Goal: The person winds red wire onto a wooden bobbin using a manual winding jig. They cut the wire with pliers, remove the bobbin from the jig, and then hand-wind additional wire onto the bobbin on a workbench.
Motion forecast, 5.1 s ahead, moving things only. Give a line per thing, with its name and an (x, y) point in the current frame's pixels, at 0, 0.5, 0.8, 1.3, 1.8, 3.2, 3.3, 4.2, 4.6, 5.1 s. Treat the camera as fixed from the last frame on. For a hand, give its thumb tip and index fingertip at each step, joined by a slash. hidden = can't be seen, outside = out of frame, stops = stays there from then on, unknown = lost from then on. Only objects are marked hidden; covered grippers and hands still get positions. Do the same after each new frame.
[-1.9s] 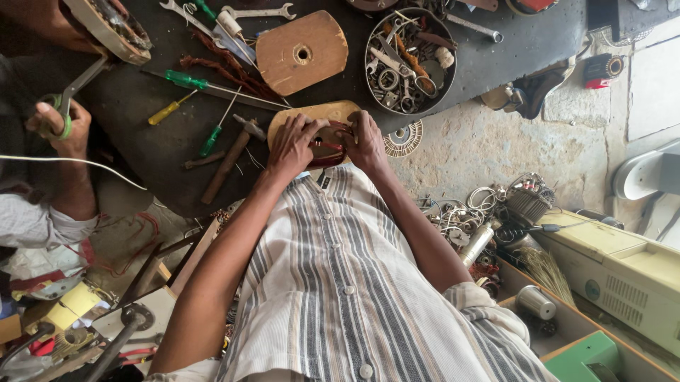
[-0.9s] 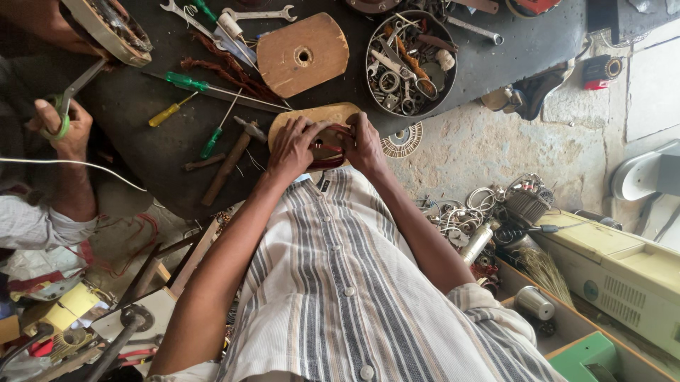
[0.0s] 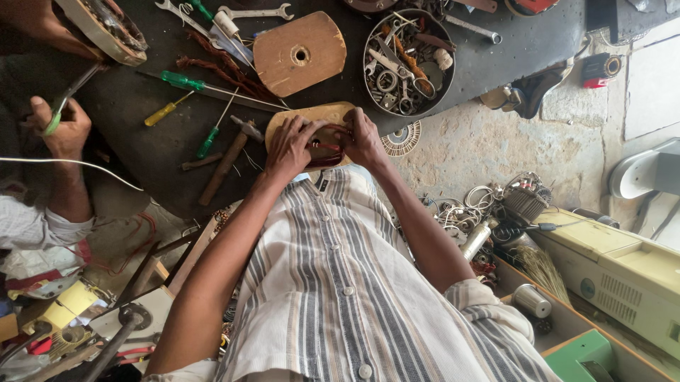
red wire coil: (324, 145) (323, 145) (323, 146) (325, 149) (323, 149) (327, 154) (323, 160) (340, 164) (332, 166) (330, 161)
left hand: (297, 146)/(322, 119) (300, 146)/(324, 124) (299, 147)/(321, 121) (301, 153)/(317, 124) (300, 143)/(313, 125) (317, 142)/(323, 134) (320, 142)/(321, 138) (325, 132)/(315, 126) (319, 135)/(313, 129) (335, 143)/(328, 135)
right hand: (338, 132)/(347, 119) (339, 138)/(349, 121) (338, 139)/(351, 121) (338, 143)/(343, 127) (342, 138)/(346, 133) (326, 117)/(324, 115) (302, 124)/(297, 119) (246, 171)/(248, 168) (240, 173)/(244, 170) (226, 184)/(209, 175)

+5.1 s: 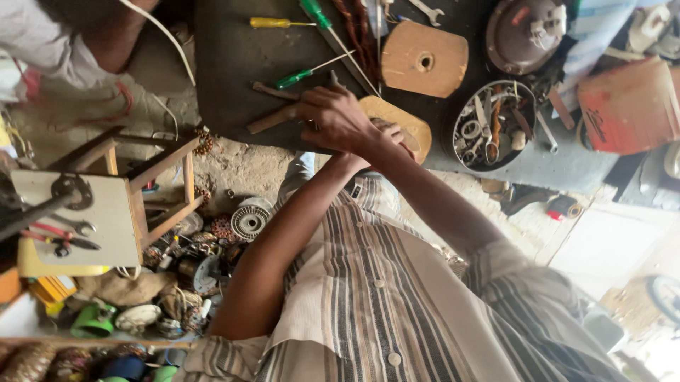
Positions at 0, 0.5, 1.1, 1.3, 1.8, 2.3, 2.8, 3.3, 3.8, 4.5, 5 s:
left hand: (396, 150)/(393, 139) (391, 140)/(394, 139) (385, 143)/(402, 134) (384, 144)/(393, 133) (378, 142)/(386, 134) (381, 145)/(385, 138) (373, 137)/(386, 130) (372, 138)/(385, 138) (380, 140)/(392, 135) (372, 129)/(398, 127) (380, 140)/(396, 133)
right hand: (302, 129)/(295, 112) (432, 145)/(437, 136) (409, 138)/(413, 134) (405, 145)/(407, 140) (403, 148)/(404, 142) (392, 147)/(398, 141) (399, 147)/(396, 144) (395, 151)/(398, 150) (395, 149)/(399, 146) (404, 149)/(405, 146) (400, 148)/(402, 144)

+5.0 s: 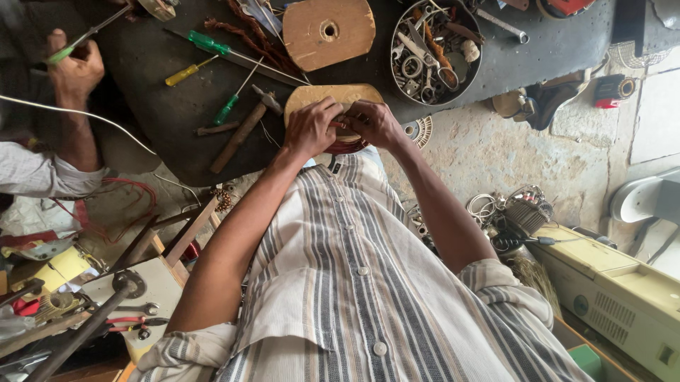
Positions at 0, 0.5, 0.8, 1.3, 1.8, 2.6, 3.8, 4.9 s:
red wire coil: (344, 138) (345, 139) (345, 138) (343, 138) (344, 137) (342, 138) (356, 160) (357, 158)
small oval wooden core block: (342, 129) (342, 129) (342, 129) (342, 129) (342, 129) (342, 128) (336, 66) (331, 31)
left hand: (328, 124)/(339, 109) (328, 118)/(341, 110) (335, 129)/(337, 109) (331, 125)/(342, 108) (326, 111)/(338, 102) (324, 122)/(335, 109) (356, 169)/(347, 166) (349, 170)/(347, 167)
right hand: (347, 122)/(348, 116) (348, 120)/(349, 115) (348, 118)/(351, 115) (349, 119)/(351, 114) (348, 119)/(351, 116) (346, 124)/(347, 117) (347, 89)/(338, 46) (329, 112)/(326, 82)

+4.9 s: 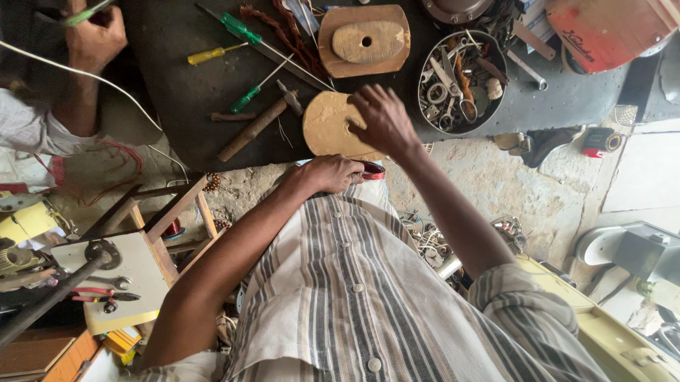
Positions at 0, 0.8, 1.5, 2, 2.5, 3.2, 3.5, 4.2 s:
red wire coil: (367, 170) (368, 183) (372, 181) (371, 179) (369, 177) (363, 161) (358, 158) (356, 154)
pale rounded wooden plate: (350, 125) (351, 125) (395, 59) (368, 44) stops
left hand: (357, 181)/(354, 177) (359, 197)/(365, 188) (357, 195)/(363, 191) (367, 197)/(362, 187) (370, 195)/(365, 182) (358, 157)/(359, 150) (347, 138)/(351, 133) (346, 132)/(343, 103)
right hand: (349, 121)/(353, 91) (339, 168)/(348, 98) (375, 117)/(424, 39) (369, 91)/outside (363, 88)/outside (358, 126)/(358, 99) (363, 122)/(353, 101) (353, 131)/(357, 101)

